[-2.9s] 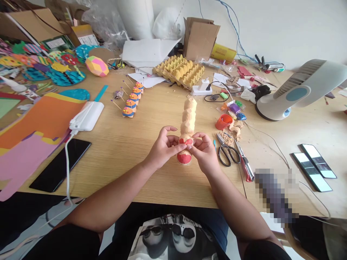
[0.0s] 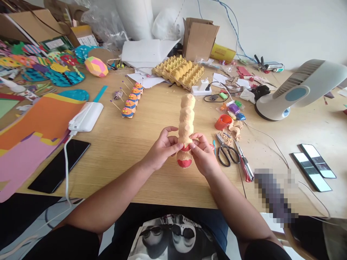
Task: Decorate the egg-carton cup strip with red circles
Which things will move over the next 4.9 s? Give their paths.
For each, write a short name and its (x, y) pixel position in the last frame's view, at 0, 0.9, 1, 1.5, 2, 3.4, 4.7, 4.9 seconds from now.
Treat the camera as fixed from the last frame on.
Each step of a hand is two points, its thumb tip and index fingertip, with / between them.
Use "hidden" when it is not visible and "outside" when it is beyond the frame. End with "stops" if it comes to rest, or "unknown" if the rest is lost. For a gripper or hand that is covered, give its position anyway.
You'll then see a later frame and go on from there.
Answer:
right hand: (190, 143)/(192, 138) (189, 144)/(191, 139) (187, 145)/(191, 139) (186, 145)/(191, 139) (181, 149)/(191, 138) (183, 152)/(190, 141) (188, 146)/(194, 142) (187, 147)/(192, 143)

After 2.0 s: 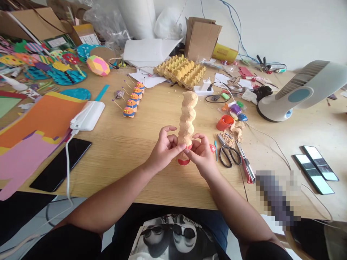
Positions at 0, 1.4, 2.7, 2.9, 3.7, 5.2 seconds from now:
right hand: (184, 149)/(193, 139) (185, 152)/(192, 141) (190, 147)/(196, 143) (189, 147)/(194, 143) (190, 145)/(196, 144) (188, 148)/(197, 142)

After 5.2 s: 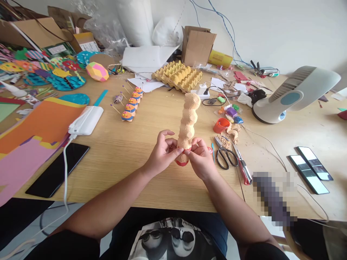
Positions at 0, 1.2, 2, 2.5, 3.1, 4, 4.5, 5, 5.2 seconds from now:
peach egg-carton cup strip with red patches: (187, 130) (186, 131) (186, 129) (185, 129) (186, 131) (183, 134) stops
right hand: (185, 151)/(193, 145) (186, 150)/(193, 146) (191, 145)/(193, 142) (190, 145)/(191, 143) (191, 145)/(192, 141) (189, 145)/(192, 143) stops

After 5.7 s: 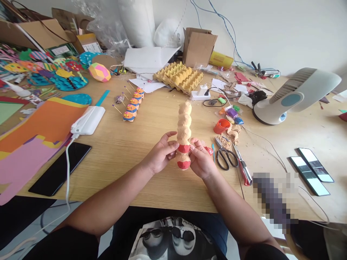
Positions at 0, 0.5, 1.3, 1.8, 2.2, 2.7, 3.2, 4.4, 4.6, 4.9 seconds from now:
right hand: (191, 145)/(192, 143) (191, 145)/(194, 142) (187, 148)/(193, 144) (186, 149)/(193, 145) (188, 147)/(193, 146) (187, 147)/(192, 145) (183, 150)/(192, 146) (184, 151)/(192, 145) (182, 152)/(192, 146) (181, 155)/(191, 146)

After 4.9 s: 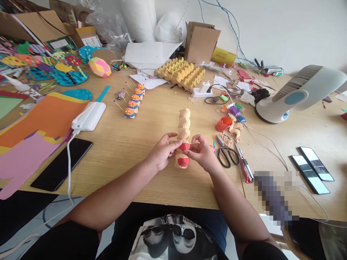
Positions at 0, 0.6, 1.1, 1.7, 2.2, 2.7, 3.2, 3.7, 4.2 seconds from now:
left hand: (185, 140)/(177, 136) (185, 140)/(178, 135) (186, 142)/(178, 131) (189, 150)/(180, 133) (184, 141)/(181, 133) (186, 144)/(181, 132) stops
right hand: (184, 152)/(194, 143) (185, 149)/(194, 144) (188, 145)/(193, 141) (188, 147)/(194, 144) (192, 145)/(195, 144) (190, 146)/(194, 144) (191, 146)/(195, 144) (189, 147)/(194, 145) (193, 143)/(196, 144)

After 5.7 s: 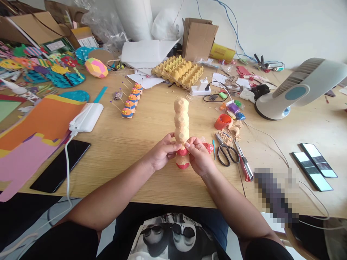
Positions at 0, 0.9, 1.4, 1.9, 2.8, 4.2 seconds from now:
left hand: (183, 144)/(180, 138) (181, 144)/(182, 130) (179, 140)/(179, 134) (180, 140)/(178, 136) (183, 143)/(176, 129) (181, 144)/(177, 129)

